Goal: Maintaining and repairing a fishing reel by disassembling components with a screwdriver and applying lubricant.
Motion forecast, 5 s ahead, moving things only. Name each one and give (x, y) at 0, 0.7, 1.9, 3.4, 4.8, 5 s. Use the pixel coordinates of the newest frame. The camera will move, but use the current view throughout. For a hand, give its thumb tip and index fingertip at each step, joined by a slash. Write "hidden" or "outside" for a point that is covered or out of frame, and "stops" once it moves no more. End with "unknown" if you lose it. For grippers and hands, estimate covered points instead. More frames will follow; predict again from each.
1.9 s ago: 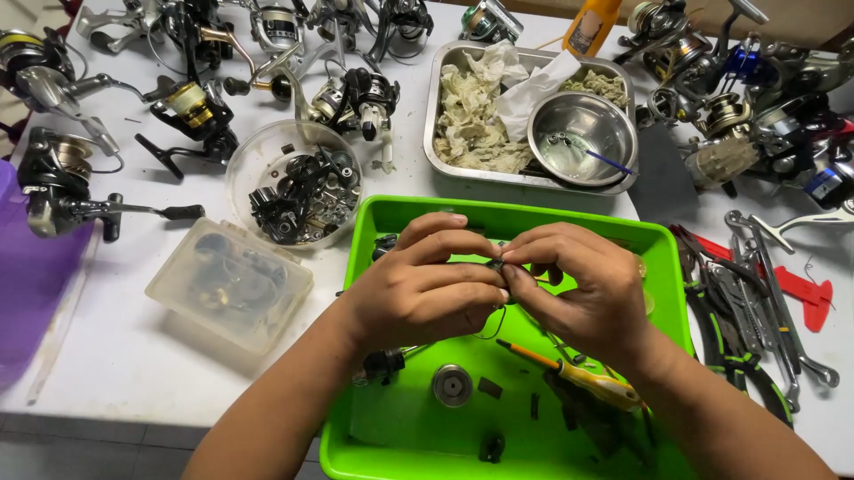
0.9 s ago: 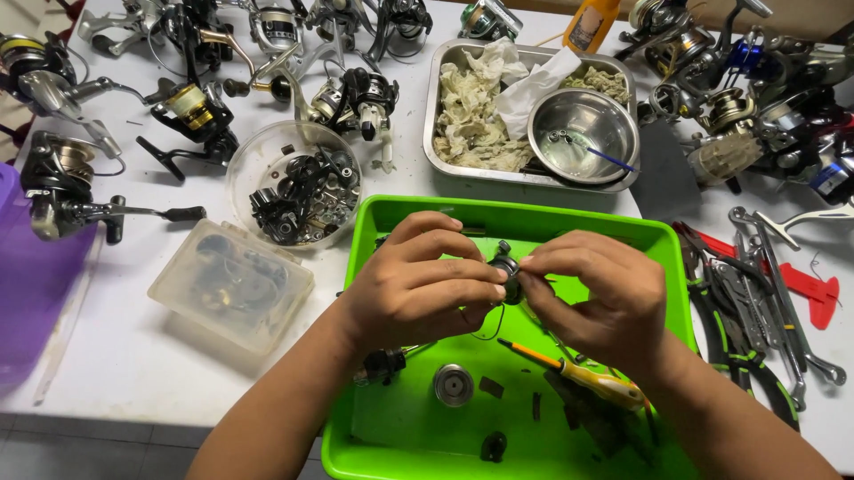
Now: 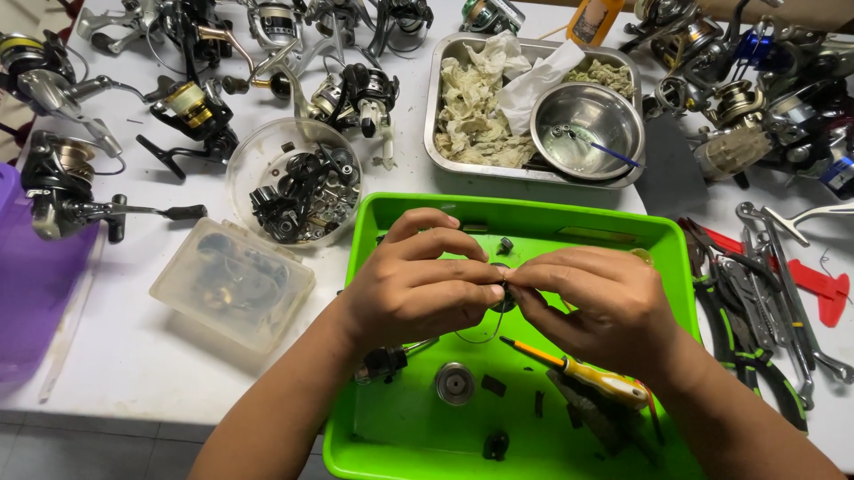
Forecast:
black reel rotor with wire bail: (500, 293) (501, 293) (495, 284) (486, 261) (476, 263) (477, 247)
left hand: (494, 282)/(495, 298) (491, 285)/(495, 299) (496, 291)/(498, 304) (483, 269)/(480, 267) (476, 260)/(464, 243) (462, 247)/(460, 229)
right hand: (516, 281)/(513, 283) (514, 278)/(512, 285) (515, 280)/(508, 284) (499, 266)/(510, 259) (480, 257)/(476, 254) (511, 258)/(511, 236)

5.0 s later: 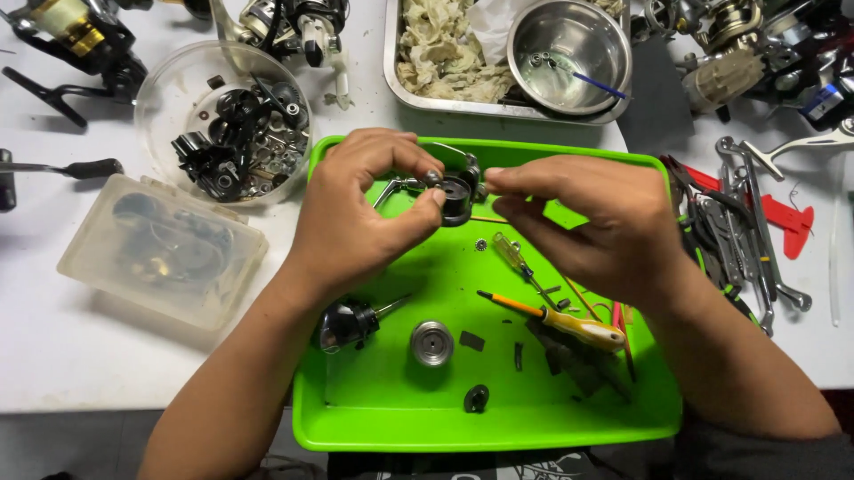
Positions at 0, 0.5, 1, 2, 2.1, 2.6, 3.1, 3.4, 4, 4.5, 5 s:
black reel rotor with wire bail: (454, 197) (434, 170) (417, 142) (402, 130) (402, 131) (404, 131) (397, 124) (380, 115) (381, 115) (376, 114) (374, 115)
yellow screwdriver with orange shaft: (556, 320) (552, 320) (609, 271) (523, 234) (524, 233) (517, 241) (514, 237) (516, 226) (514, 222) (519, 224) (525, 224)
left hand: (437, 198)/(434, 177) (412, 169)/(413, 151) (397, 162)/(400, 133) (407, 160)/(401, 131) (408, 160)/(403, 130) (410, 162)/(401, 132) (412, 167)/(401, 140) (409, 163)/(400, 136) (408, 162)/(403, 137) (409, 162)/(402, 142) (416, 169)/(403, 147)
right hand: (494, 209)/(494, 182) (564, 347)/(560, 318) (633, 300)/(622, 265) (544, 246)/(537, 218) (544, 248)/(538, 217) (542, 256)/(530, 228) (509, 264)/(532, 221) (517, 243)/(531, 220) (515, 222)/(520, 214) (504, 255)/(524, 199) (517, 243)/(538, 220)

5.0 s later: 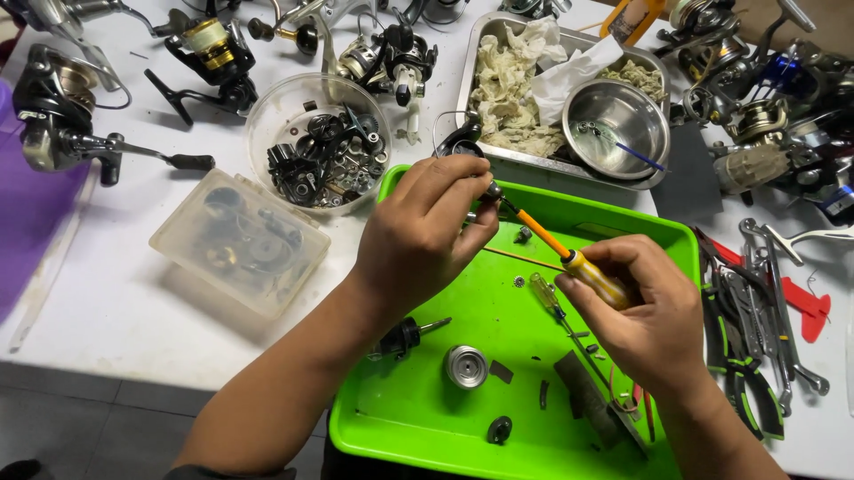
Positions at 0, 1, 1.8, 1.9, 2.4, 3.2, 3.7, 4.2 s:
black reel rotor with wire bail: (464, 151) (474, 147) (476, 144) (476, 144) (480, 144) (487, 147) (488, 149) (492, 153)
left hand: (490, 200)/(485, 180) (496, 205)/(489, 187) (496, 207)/(488, 186) (498, 208)/(491, 187) (502, 213)/(493, 194) (506, 223)/(506, 211) (504, 230)/(507, 218) (505, 235)/(508, 224)
right hand: (564, 279)/(585, 261) (557, 290)/(582, 265) (568, 281)/(575, 268) (575, 279)/(569, 260) (552, 295)/(580, 268) (553, 297)/(577, 258) (550, 299)/(573, 263) (573, 292)/(561, 256)

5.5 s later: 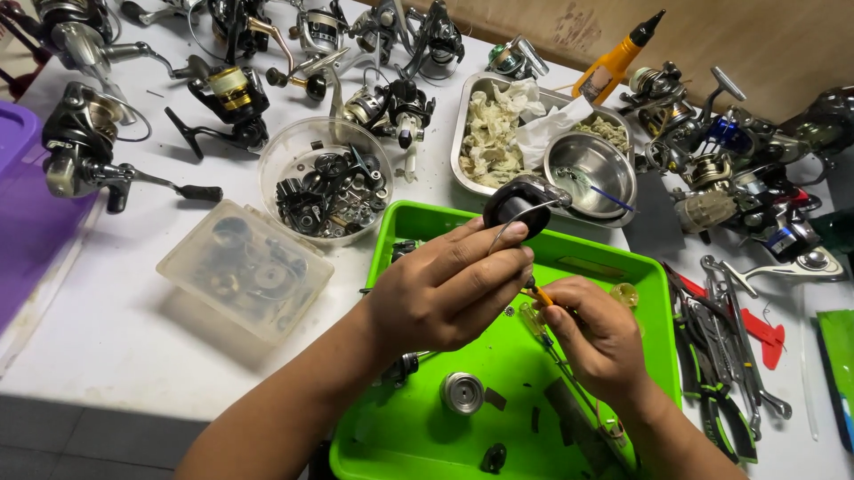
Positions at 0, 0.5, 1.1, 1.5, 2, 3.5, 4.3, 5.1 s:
black reel rotor with wire bail: (519, 209) (513, 212) (508, 220) (504, 221) (504, 222) (502, 223) (501, 227) (493, 193)
yellow screwdriver with orange shaft: (551, 307) (546, 311) (548, 308) (548, 305) (548, 305) (554, 300) (557, 293) (517, 396)
left hand: (516, 285)/(529, 271) (511, 274)/(528, 260) (524, 270)/(525, 259) (521, 261)/(523, 256) (523, 262)/(522, 256) (526, 268)/(520, 256) (526, 274)/(524, 257) (469, 212)/(475, 186)
right hand: (547, 311)/(536, 299) (534, 324)/(535, 300) (532, 317)/(540, 310) (533, 315)/(544, 306) (532, 318)/(539, 311) (527, 310)/(542, 299) (536, 304)/(539, 294) (507, 402)/(507, 390)

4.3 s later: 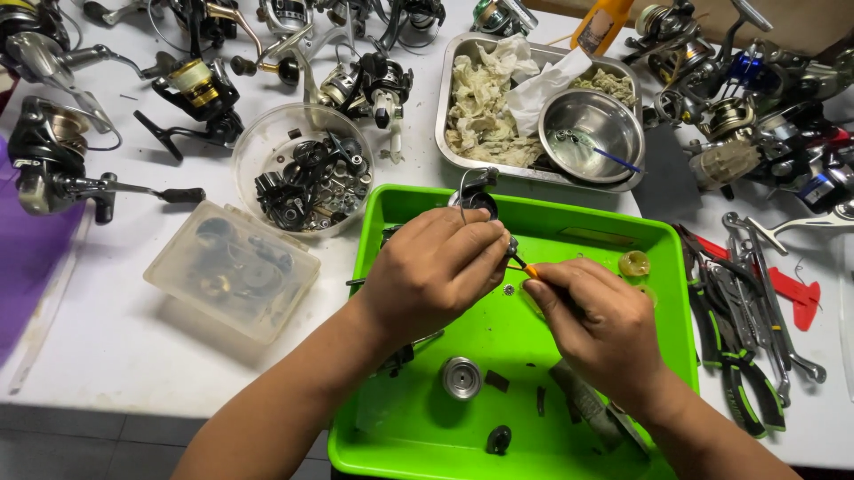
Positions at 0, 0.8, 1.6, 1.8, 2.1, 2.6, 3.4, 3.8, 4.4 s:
black reel rotor with wire bail: (479, 208) (464, 172) (507, 224) (505, 227) (505, 225) (511, 230) (509, 232) (510, 231) (495, 205)
yellow screwdriver with orange shaft: (539, 277) (513, 379) (542, 421) stops
thin wooden stick: hidden (521, 282) (534, 277) (623, 263) (681, 275) (638, 307) (637, 315) (636, 319) (543, 271)
left hand: (509, 257)/(507, 238) (440, 195)/(443, 166) (500, 256)/(515, 233) (505, 265)/(525, 240) (508, 266)/(526, 233) (513, 272)/(531, 238) (510, 273)/(530, 239) (510, 274)/(532, 248) (498, 237)/(509, 206)
right hand: (528, 286)/(530, 274) (508, 385)/(510, 372) (556, 282)/(567, 285) (618, 271)/(609, 250) (623, 268)/(629, 259) (586, 290)/(594, 285) (581, 295)/(591, 295) (580, 300)/(590, 300) (559, 300)/(550, 266)

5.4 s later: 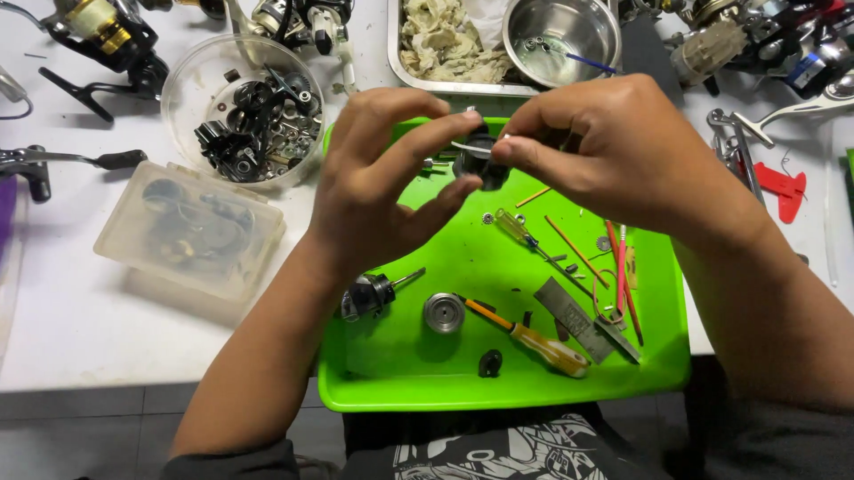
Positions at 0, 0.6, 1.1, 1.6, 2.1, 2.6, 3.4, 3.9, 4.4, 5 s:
black reel rotor with wire bail: (480, 157) (450, 182) (448, 178) (462, 209) (458, 218) (457, 224) (452, 236) (454, 235) (452, 231) (450, 192)
yellow screwdriver with orange shaft: (527, 337) (527, 337) (524, 331) (632, 239) (594, 229) (591, 232) (582, 237) (578, 233) (577, 231) (563, 286)
left hand: (477, 175)/(468, 116) (476, 196)/(494, 154) (459, 173)/(480, 166) (476, 217)/(496, 208) (475, 223)/(492, 212) (476, 226)/(487, 220) (475, 234)/(487, 246) (479, 238)/(486, 230) (479, 235)/(488, 220) (458, 177)/(476, 178)
right hand: (494, 149)/(505, 153) (496, 249)/(506, 200) (532, 353)/(542, 336) (631, 265)/(631, 225) (598, 246)/(593, 229) (598, 248)/(591, 233) (599, 249)/(570, 247) (587, 251)/(566, 236) (584, 250)/(567, 232) (570, 308)/(559, 280)

